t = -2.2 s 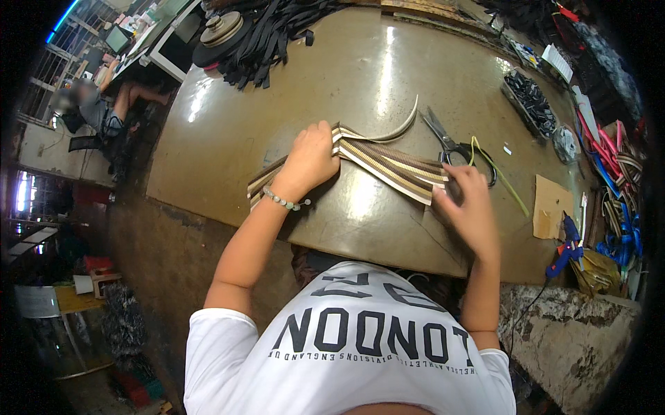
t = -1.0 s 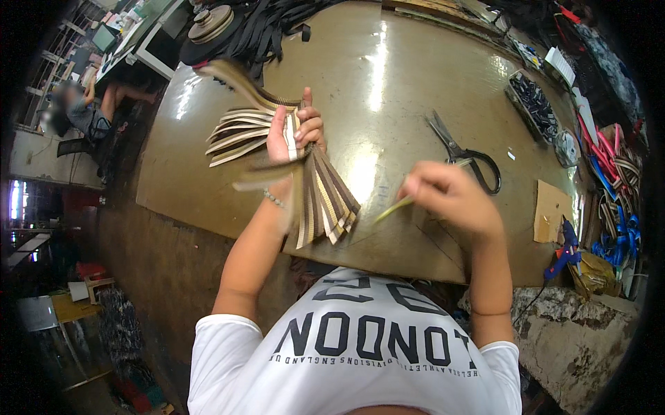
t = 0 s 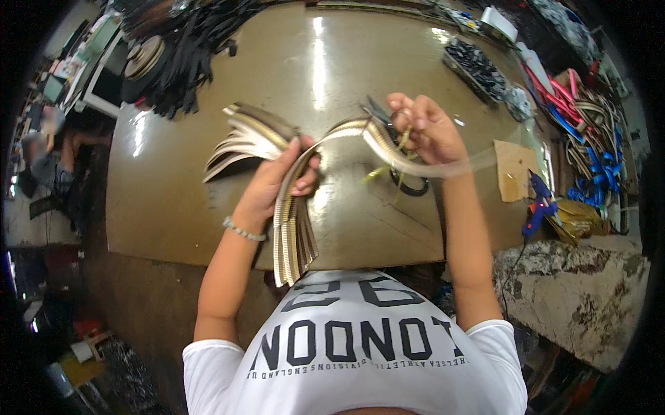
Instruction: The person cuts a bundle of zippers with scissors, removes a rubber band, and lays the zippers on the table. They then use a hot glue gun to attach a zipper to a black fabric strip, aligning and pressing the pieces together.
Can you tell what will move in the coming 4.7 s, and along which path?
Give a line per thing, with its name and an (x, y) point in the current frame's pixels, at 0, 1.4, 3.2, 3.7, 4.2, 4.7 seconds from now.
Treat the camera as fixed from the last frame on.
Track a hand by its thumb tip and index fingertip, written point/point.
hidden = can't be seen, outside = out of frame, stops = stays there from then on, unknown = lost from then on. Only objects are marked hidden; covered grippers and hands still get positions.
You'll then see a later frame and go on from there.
bundle of brown and cream striped straps: (283, 156) (261, 154) (250, 69) (173, 92) (242, 196) (289, 182)
single brown and cream striped strap: (366, 127) (387, 130) hidden (249, 112) stops
yellow-green tie string: (401, 150) (431, 186) (389, 172) (404, 161) (395, 156) (394, 154)
left hand: (298, 144)/(313, 142) (305, 160)/(297, 138) (261, 105)/(252, 92) (150, 81)/(171, 68) (222, 173)/(246, 169) (312, 166)/(316, 167)
right hand: (411, 122)/(414, 125) (389, 132)/(389, 118) (369, 144)/(371, 143) (401, 123)/(405, 123) (314, 184)/(313, 177) (310, 177)/(293, 160)

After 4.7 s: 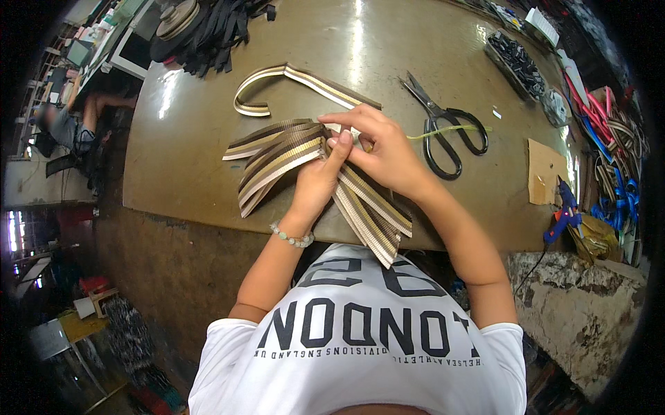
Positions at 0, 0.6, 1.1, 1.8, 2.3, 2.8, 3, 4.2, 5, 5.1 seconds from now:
bundle of brown and cream striped straps: (320, 147) (325, 160) (332, 149) (325, 149) (312, 165) (297, 154) (303, 149) (358, 119) (354, 19) (354, 19)
single brown and cream striped strap: (286, 70) (286, 70) (286, 70) (286, 70) (286, 70) (304, 68) outside hidden hidden hidden
single brown and cream striped strap: hidden (388, 119) (395, 127) (413, 120) (304, 160) (287, 154) (294, 144) hidden hidden hidden
yellow-green tie string: (431, 133) (411, 146) (470, 131) (412, 144) (371, 155) (363, 132) (398, 172) (333, 206) (460, 206) (418, 229)
left hand: (346, 133)/(350, 136) (343, 140)/(352, 132) (379, 160)/(349, 141) (322, 160)/(347, 146) (281, 147)/(292, 134) (256, 137)/(275, 132) (249, 135)/(289, 121) (325, 139)/(340, 26) (381, 44)/(373, 5) (388, 151)/(415, 118)
right hand: (343, 144)/(327, 124) (405, 118)/(410, 121) (394, 124)/(400, 117) (412, 122)/(389, 91) (320, 119)/(329, 103) (307, 78)/(310, 67) (327, 10)/outside (358, 148)/(366, 120) (510, 177)/(501, 184) (429, 182)/(426, 183)

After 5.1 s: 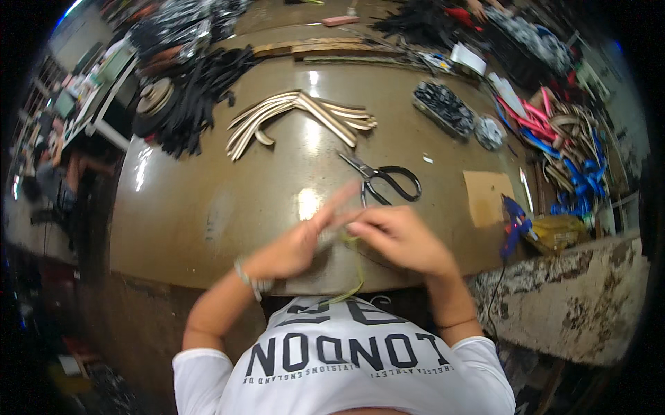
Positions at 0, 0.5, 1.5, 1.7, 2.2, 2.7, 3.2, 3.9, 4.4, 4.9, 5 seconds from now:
yellow-green tie string: (359, 272) (255, 327) (202, 292) (202, 291) (244, 298) (402, 208) (469, 302) hidden hidden hidden hidden
left hand: (317, 214)/(342, 183) (213, 297)/(232, 295) (157, 289)/(159, 286) (154, 288)/(156, 286) (197, 307)/(193, 301) (153, 285)/(149, 277) (436, 300)/(427, 305) (483, 286)/(481, 284) (483, 292)/(488, 289) (480, 294)/(480, 290) (483, 294)/(483, 289)
right hand: (360, 232)/(361, 233) (278, 338)/(278, 337) (266, 307)/(251, 299) (270, 307)/(258, 301) (297, 295)/(275, 279) (438, 255)/(437, 253) (506, 306)/(508, 304) (461, 296)/(479, 289) (469, 289)/(489, 291) (470, 290)/(476, 287) (467, 291)/(473, 286)

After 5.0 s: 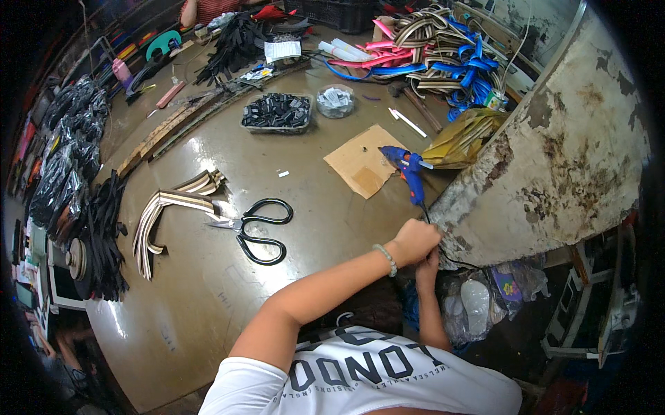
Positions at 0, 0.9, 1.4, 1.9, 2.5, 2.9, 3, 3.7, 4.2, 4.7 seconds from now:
bundle of brown and cream striped straps: (161, 198) (161, 198) (161, 198) (161, 198) (161, 198) (161, 198) (161, 198) (172, 190) (168, 181) (168, 181)
yellow-green tie string: hidden hidden (448, 255) (446, 253) (440, 236) stops
large black-handled scissors: (247, 227) (247, 227) (247, 227) (247, 227) (247, 227) (247, 229) (248, 229) (308, 221) (303, 221) (300, 221)
left hand: (432, 242)/(429, 238) (440, 248)/(441, 238) (448, 250)/(440, 253) (427, 242)/(424, 237) (290, 371)/(291, 366) (261, 362)/(259, 358) (248, 353)/(248, 349) (171, 207)/(159, 200) (119, 223)/(88, 231) (120, 245)/(99, 255)
right hand: (421, 246)/(423, 238) (448, 238)/(441, 238) (441, 255)/(447, 248) (457, 266)/(461, 265) (368, 244)/(372, 227) (255, 235)/(257, 209) (261, 243)/(256, 213) (332, 229)/(336, 208) stops

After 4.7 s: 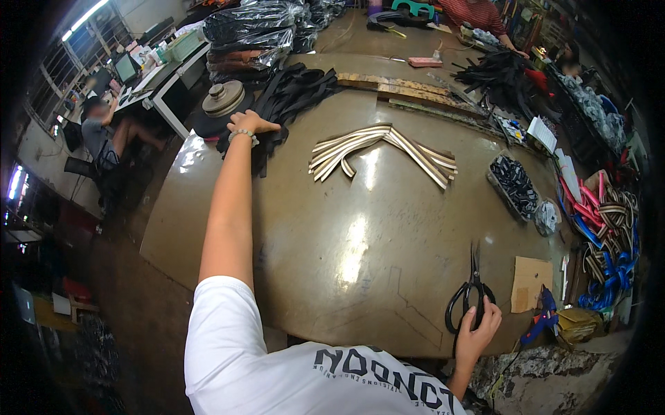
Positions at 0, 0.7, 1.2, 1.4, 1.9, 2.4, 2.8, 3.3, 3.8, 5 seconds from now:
bundle of brown and cream striped straps: (384, 133) (384, 133) (384, 133) (382, 137) (345, 170) (344, 170) (345, 171) (345, 171) (343, 169) (338, 175)
bundle of black fabric strips: (283, 102) (278, 102) (277, 109) (280, 106) (276, 108) (276, 109) (281, 103) (279, 103) (282, 110) (293, 116)
left hand: (281, 129)/(247, 114) (270, 132)/(245, 126) (276, 135)/(246, 128) (278, 137)/(248, 129) (275, 134)/(244, 125) (273, 133)/(235, 130) (271, 132)/(236, 130) (270, 138)/(250, 137) (274, 141)/(244, 121) (265, 150)/(253, 142)
right hand: (474, 311)/(486, 298) (472, 311)/(485, 297) (403, 157)/(410, 129) (388, 153)/(395, 134) (355, 183)/(354, 161) (356, 182)/(356, 162) (354, 184)/(355, 164) (351, 184)/(353, 164) (352, 182)/(354, 162) (345, 188)/(347, 169)

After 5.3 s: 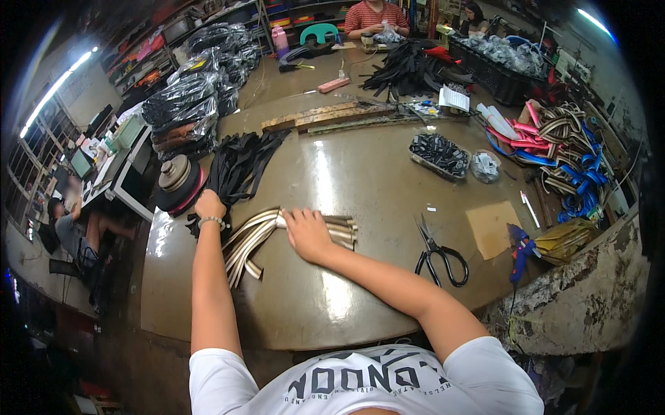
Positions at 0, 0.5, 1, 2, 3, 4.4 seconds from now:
bundle of brown and cream striped straps: (279, 219) (278, 227) (278, 227) (278, 227) (278, 227) (249, 196)
bundle of black fabric strips: (239, 169) (222, 151) (286, 92) (343, 107) (347, 107) (355, 116)
left hand: (216, 204)/(209, 199) (176, 156)/(174, 148) (234, 40)/(242, 31) (330, 123)/(314, 118) (340, 124)/(319, 113) (231, 217)/(223, 206)
right hand: (289, 233)/(284, 213) (445, 289)/(455, 257) (479, 287)/(485, 273) (488, 250)/(486, 242) (371, 133)/(375, 135) (432, 282)/(438, 268)

